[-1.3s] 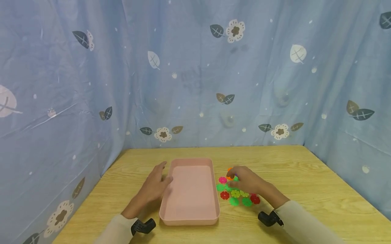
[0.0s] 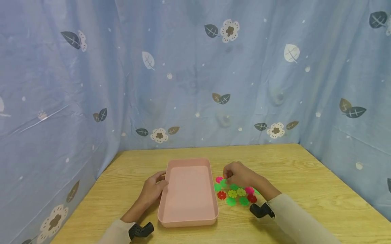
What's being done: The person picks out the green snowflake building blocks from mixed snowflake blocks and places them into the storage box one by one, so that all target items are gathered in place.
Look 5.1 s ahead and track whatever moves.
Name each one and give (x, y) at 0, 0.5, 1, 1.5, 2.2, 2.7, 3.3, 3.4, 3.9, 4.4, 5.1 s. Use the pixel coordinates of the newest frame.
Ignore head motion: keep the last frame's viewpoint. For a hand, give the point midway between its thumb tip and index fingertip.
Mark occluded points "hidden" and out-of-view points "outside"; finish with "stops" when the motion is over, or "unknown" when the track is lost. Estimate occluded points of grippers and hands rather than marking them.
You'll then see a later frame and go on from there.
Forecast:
green snowflake block: (224, 184) (208, 168) (189, 169) (179, 172) (173, 177) stops
right hand: (227, 183) (210, 168) (191, 168) (182, 172) (176, 177) (176, 178) (178, 174) (178, 173) (180, 169) (189, 162) (210, 166)

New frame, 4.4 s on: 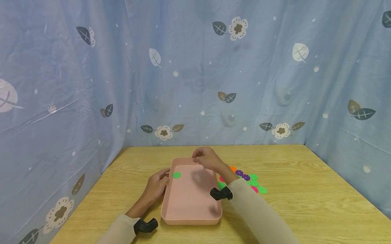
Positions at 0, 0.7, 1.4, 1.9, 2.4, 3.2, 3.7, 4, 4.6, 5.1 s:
green snowflake block: (222, 185) (222, 185) (222, 185) (220, 184) (220, 183) (213, 162) (200, 154) (195, 158) (188, 170) (185, 175)
right hand: (194, 160) (214, 165) (219, 184) (220, 188) (220, 186) (214, 161) (200, 153) (195, 156) (189, 168) (190, 174)

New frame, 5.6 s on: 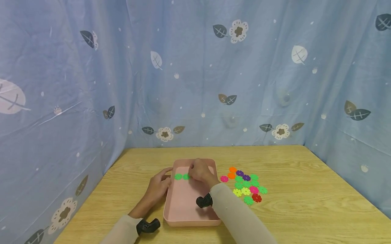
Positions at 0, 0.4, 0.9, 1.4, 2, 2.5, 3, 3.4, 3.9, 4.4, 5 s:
right hand: (195, 174) (191, 177) (188, 177) (188, 172) (190, 166) (195, 167) (213, 166) (228, 170) (240, 184) stops

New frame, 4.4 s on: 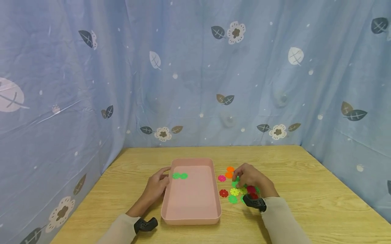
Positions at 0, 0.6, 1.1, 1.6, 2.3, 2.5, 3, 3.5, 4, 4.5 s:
green snowflake block: (235, 184) (235, 182) (235, 180) (230, 168) (211, 163) (206, 163) (198, 172) (191, 173) (192, 176) (191, 176)
right hand: (237, 186) (238, 184) (238, 181) (230, 168) (212, 163) (206, 164) (199, 171) (192, 172) (196, 176) (191, 178)

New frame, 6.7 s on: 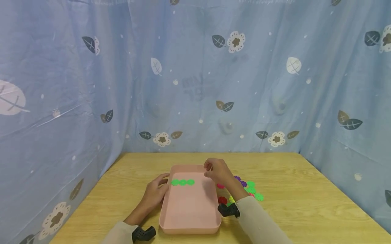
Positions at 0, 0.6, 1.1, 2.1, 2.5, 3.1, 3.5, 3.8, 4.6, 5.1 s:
green snowflake block: (235, 184) (235, 184) (235, 184) (233, 183) (234, 183) (232, 181) (226, 174) (218, 171) (198, 174) (197, 179)
right hand: (206, 173) (218, 175) (228, 176) (235, 185) (236, 185) (235, 183) (227, 175) (219, 172) (199, 174) (199, 177)

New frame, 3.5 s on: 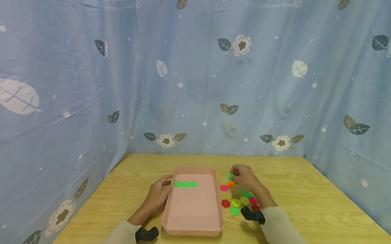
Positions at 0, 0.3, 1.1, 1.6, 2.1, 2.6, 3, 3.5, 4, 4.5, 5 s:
green snowflake block: (230, 178) (222, 174) (202, 177) (201, 181) (201, 183) stops
right hand: (232, 178) (223, 175) (203, 177) (203, 180) (203, 183) (203, 184) (202, 184) (202, 183) (198, 179) (201, 177) (208, 176)

